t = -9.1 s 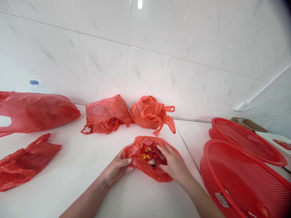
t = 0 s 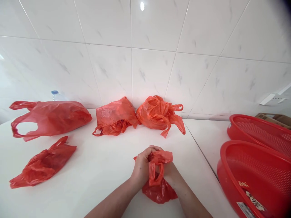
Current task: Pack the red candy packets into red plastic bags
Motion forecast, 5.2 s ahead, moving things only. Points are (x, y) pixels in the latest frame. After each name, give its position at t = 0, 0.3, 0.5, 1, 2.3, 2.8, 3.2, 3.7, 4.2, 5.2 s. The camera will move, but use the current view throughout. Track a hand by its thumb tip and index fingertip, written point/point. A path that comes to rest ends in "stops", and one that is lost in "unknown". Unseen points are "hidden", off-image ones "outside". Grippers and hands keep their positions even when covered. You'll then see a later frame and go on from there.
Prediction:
red plastic bag full of candy: (159, 180) (161, 177) (162, 178) (162, 177) (166, 175) (165, 167) (163, 167) (161, 171) (64, 160) (62, 166)
left hand: (158, 160)/(159, 159) (160, 168)/(156, 147) (155, 159)/(158, 159) (152, 154)/(151, 160) (154, 161)/(155, 165) (135, 180)/(136, 188) (139, 186)/(142, 155) (156, 174)/(158, 160) (77, 159)/(65, 145) (168, 115)/(165, 114)

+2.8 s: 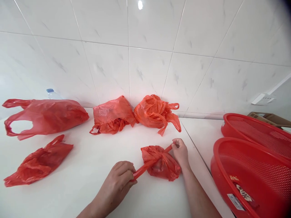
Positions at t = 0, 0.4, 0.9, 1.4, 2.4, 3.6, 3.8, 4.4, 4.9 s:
red plastic bag full of candy: (161, 163) (159, 164) (158, 167) (60, 159) (59, 167) stops
thin red plastic bag: hidden hidden hidden hidden hidden (150, 139) (152, 151) (156, 147) (158, 158)
left hand: (132, 176)/(133, 183) (136, 183)/(139, 152) (153, 170)/(154, 157) (74, 157)/(62, 143) (165, 114)/(162, 112) (150, 155)/(144, 131) (150, 159)/(144, 137) (126, 147)/(126, 136) (151, 148)/(153, 146)
right hand: (172, 144)/(173, 142) (175, 146)/(169, 150) (159, 153)/(156, 154) (158, 151)/(156, 151) (158, 151)/(156, 152) (167, 146)/(158, 148) (157, 152)/(156, 150) (185, 143)/(186, 146) (188, 142)/(183, 143)

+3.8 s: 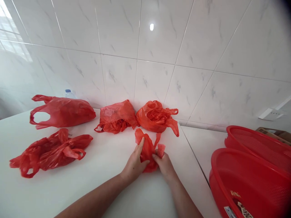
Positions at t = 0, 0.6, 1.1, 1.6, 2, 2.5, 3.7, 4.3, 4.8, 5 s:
thin red plastic bag: (148, 151) (153, 150) (153, 160) (158, 155) (155, 155) (150, 156) (145, 166) (152, 166) (149, 171) (148, 164)
left hand: (146, 160)/(142, 137) (125, 146)/(126, 136) (148, 149)/(150, 147) (146, 150)/(144, 152) (129, 154)/(129, 150) (133, 151)/(141, 143) (130, 153)/(142, 146) (138, 158)/(146, 141) (146, 160)/(150, 162) (136, 170)/(142, 161)
right hand: (153, 153)/(152, 152) (183, 148)/(183, 152) (183, 146)/(180, 148) (157, 157)/(154, 152) (161, 163)/(161, 161) (160, 176)/(151, 164) (154, 169)/(154, 161) (164, 155)/(162, 147) (160, 164)/(161, 150) (163, 167)/(161, 164)

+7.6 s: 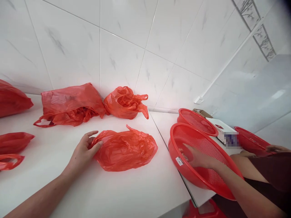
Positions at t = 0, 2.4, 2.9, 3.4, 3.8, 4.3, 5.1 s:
thin red plastic bag: (125, 150) (126, 150) (126, 150) (126, 150) (120, 153) (124, 150) (135, 141)
handful of red candy packets: (184, 155) hidden hidden hidden (130, 147) (124, 148) (124, 148)

